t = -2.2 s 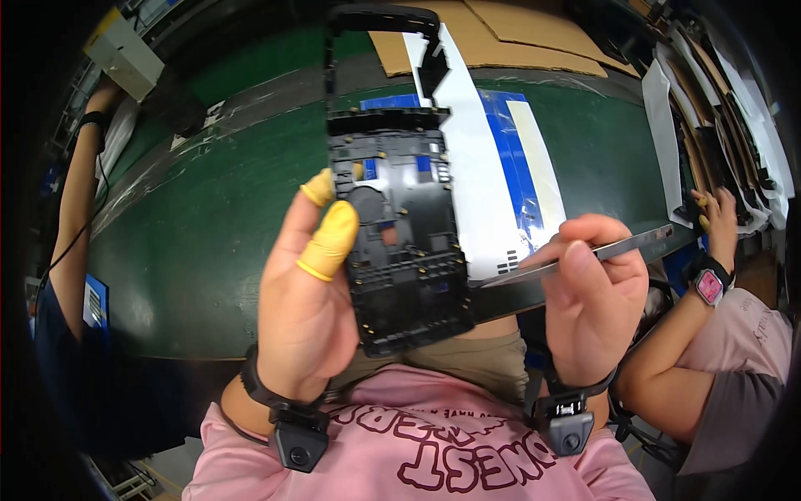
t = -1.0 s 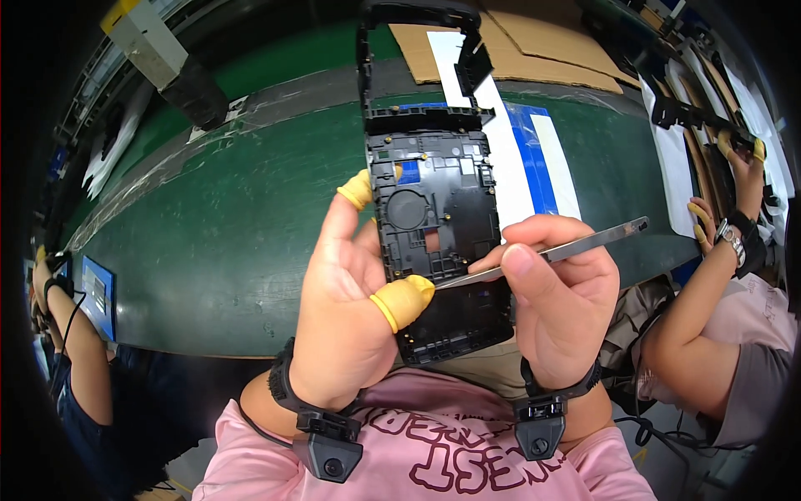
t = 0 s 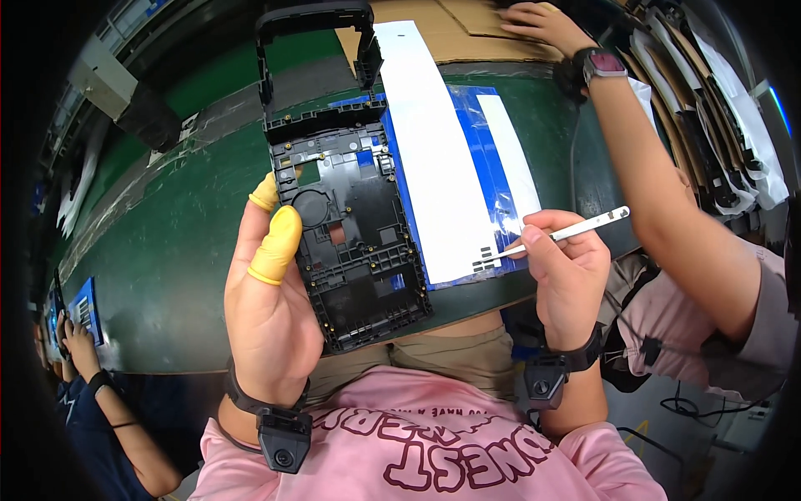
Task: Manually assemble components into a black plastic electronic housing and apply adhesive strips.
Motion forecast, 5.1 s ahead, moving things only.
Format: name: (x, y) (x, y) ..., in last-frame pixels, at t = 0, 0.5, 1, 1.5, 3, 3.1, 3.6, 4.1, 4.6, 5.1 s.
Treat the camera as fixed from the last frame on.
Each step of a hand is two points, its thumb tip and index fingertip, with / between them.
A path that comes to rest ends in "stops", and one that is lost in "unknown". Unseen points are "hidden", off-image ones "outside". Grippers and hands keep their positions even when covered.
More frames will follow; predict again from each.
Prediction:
black plastic housing: (344, 194) (317, 212) (319, 211) (334, 219) (285, 111) (267, 55) (194, 80) stops
black plastic housing: hidden (473, 8) (473, 8) (473, 8) (473, 8) (473, 8) (468, 2) (367, 23) (283, 223) (345, 201)
metal tweezers: (559, 234) (533, 230) (534, 229) (448, 239) (539, 208) (567, 216) (579, 208) (540, 223) (539, 214) (539, 216)
left hand: (264, 220)/(280, 175) (254, 230)/(275, 185) (260, 234)/(276, 188) (289, 243)/(310, 196) (264, 118)/(275, 94) (250, 61)/(261, 59) (440, 7)/(421, 3) (349, 0)/outside (215, 242)/(233, 201) (270, 216)/(283, 178)
right hand: (514, 227)/(515, 211) (510, 225)/(511, 212) (510, 226)/(511, 212) (426, 239)/(424, 205) (527, 200)/(518, 177) (550, 206)/(540, 188) (562, 203)/(564, 190) (510, 214)/(506, 206) (515, 212)/(514, 203) (513, 214)/(512, 203)

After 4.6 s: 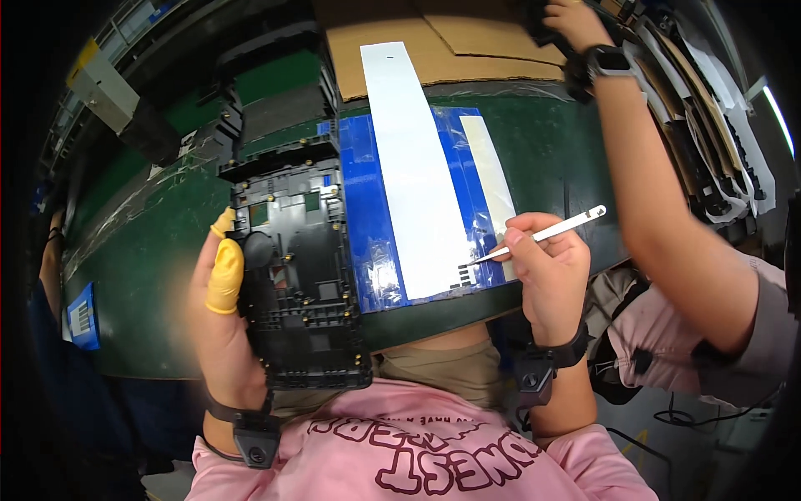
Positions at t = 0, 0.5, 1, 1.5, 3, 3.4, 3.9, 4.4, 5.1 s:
black plastic housing: (290, 232) (348, 216) (382, 239) (346, 241) (331, 222) (354, 223) (342, 233) (325, 235) (327, 210)
metal tweezers: (538, 235) (538, 237) (489, 274) (476, 284) (543, 243) (538, 242) (532, 258) (471, 257) (466, 237)
left hand: (226, 242)/(245, 204) (278, 222)/(293, 187) (346, 233)/(357, 194) (329, 237)/(345, 193) (291, 231)/(303, 181) (311, 230)/(318, 186) (327, 235)/(336, 189) (326, 244)/(346, 193) (355, 262)/(334, 185)
right hand: (514, 233)/(515, 223) (513, 234)/(512, 223) (458, 282)/(457, 251) (445, 290)/(445, 258) (520, 236)/(522, 221) (513, 238)/(513, 224) (523, 245)/(523, 222) (450, 254)/(450, 227) (441, 238)/(441, 209)

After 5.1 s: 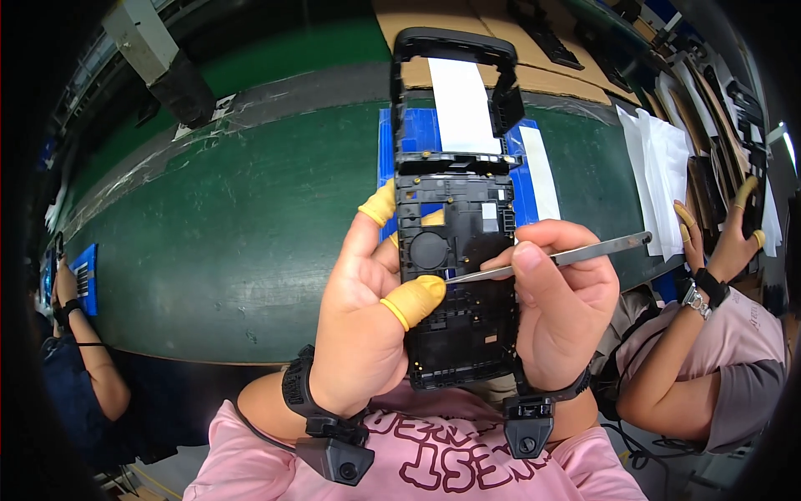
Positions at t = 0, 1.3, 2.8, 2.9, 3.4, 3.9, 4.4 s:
black plastic housing: (457, 223) hidden (303, 61) (303, 61) (303, 61) (303, 61) hidden
black plastic housing: (547, 35) (506, 46) (429, 237) (432, 236) (473, 249) (459, 249) (451, 243)
metal tweezers: (551, 261) (605, 268) (579, 276) (582, 276) (559, 319) (551, 322) (551, 319)
left hand: (442, 271)/(414, 184) outside/(513, 10) (385, 250)/(395, 206) (388, 249)/(398, 205) (435, 260)/(452, 223) (424, 266)/(441, 224) (469, 340)/(431, 219)
right hand: (528, 258)/(529, 230) (586, 266)/(589, 246) (557, 268)/(557, 254) (561, 269)/(562, 254) (538, 320)/(540, 286) (532, 323)/(532, 292) (523, 318)/(525, 288)

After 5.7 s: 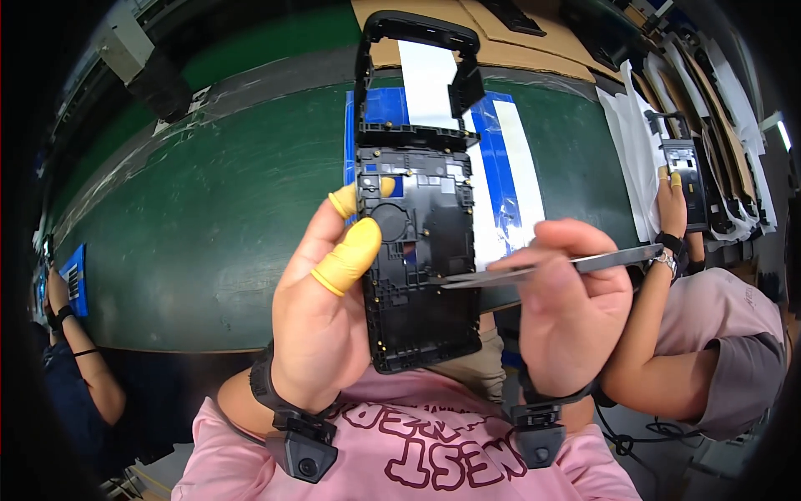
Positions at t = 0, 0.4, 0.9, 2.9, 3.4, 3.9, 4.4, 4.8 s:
black plastic housing: (513, 16) (513, 16) (513, 16) (501, 19) (314, 62) (321, 205) (346, 204) (365, 203)
metal tweezers: (553, 268) (530, 251) (528, 248) (620, 240) (587, 240) (568, 252) stops
left hand: (370, 216)/(390, 176) (383, 233)/(406, 186) (386, 233)/(409, 184) (487, 5)/(470, 2) (343, 10)/(356, 5) (279, 211)/(303, 177) unknown
right hand: (544, 261)/(547, 220) (505, 249)/(508, 216) (499, 242)/(502, 215) (594, 239)/(602, 225) (564, 236)/(565, 221) (543, 243)/(543, 236) stops

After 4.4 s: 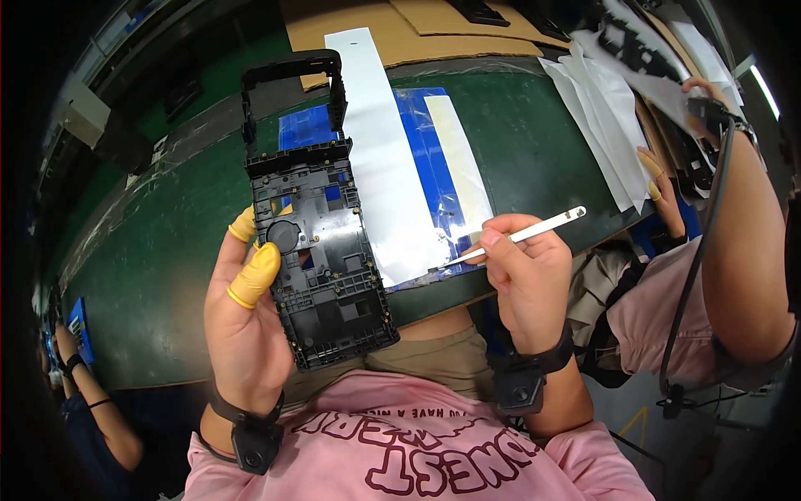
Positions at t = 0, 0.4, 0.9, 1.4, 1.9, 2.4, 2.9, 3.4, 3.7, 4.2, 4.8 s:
black plastic housing: (299, 217) (313, 212) (318, 215) (370, 235) (396, 241) (366, 235) (329, 239) (317, 230) (318, 225) (233, 214) (192, 187)
metal tweezers: (516, 238) (515, 232) (516, 236) (514, 235) (515, 236) (543, 259) (458, 303) (440, 283) (442, 276) (536, 171) (393, 57)
white adhesive backing sheet: (384, 160) (384, 160) (384, 160) (384, 160) (384, 160) (384, 160) (384, 160) (384, 160) (384, 160) (384, 160) (396, 137)
right hand: (490, 234)/(488, 225) (489, 230)/(489, 221) (491, 233)/(491, 223) (490, 231)/(490, 221) (486, 233)/(485, 226) (539, 252)/(536, 235) (436, 301)/(436, 271) (415, 284)/(416, 258) (413, 280)/(417, 253) (514, 147)/(493, 149) (388, 86)/(412, 79)

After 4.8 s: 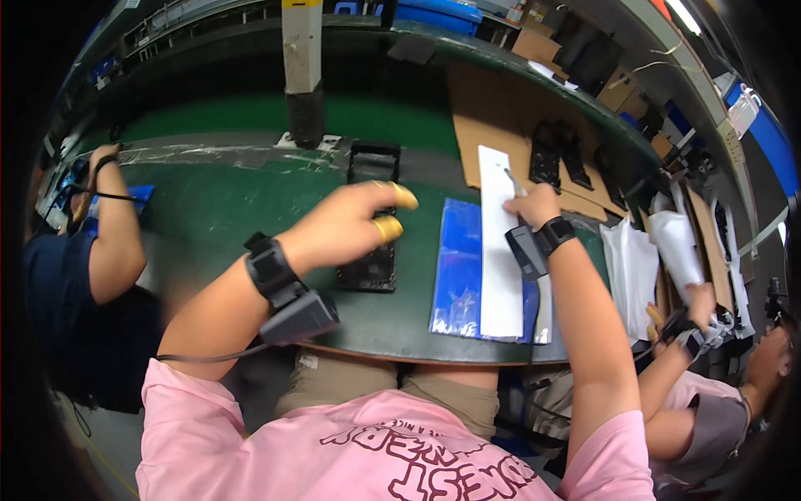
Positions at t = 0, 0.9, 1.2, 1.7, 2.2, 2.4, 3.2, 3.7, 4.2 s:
metal tweezers: (517, 187) (641, 297) (581, 211) hidden hidden hidden hidden hidden hidden
white adhesive backing sheet: (499, 244) (529, 340) (350, 189) (110, 178) (109, 160) (72, 147) stops
left hand: (392, 225)/(403, 199) (513, 215)/(536, 227) (316, 136)/(336, 117) (158, 196)/(143, 198) (147, 172)/(144, 169) unknown
right hand: (506, 206)/(521, 207) (591, 273)/(580, 262) (536, 186)/(524, 168) (495, 95)/(477, 73) (404, 130)/(405, 110) unknown

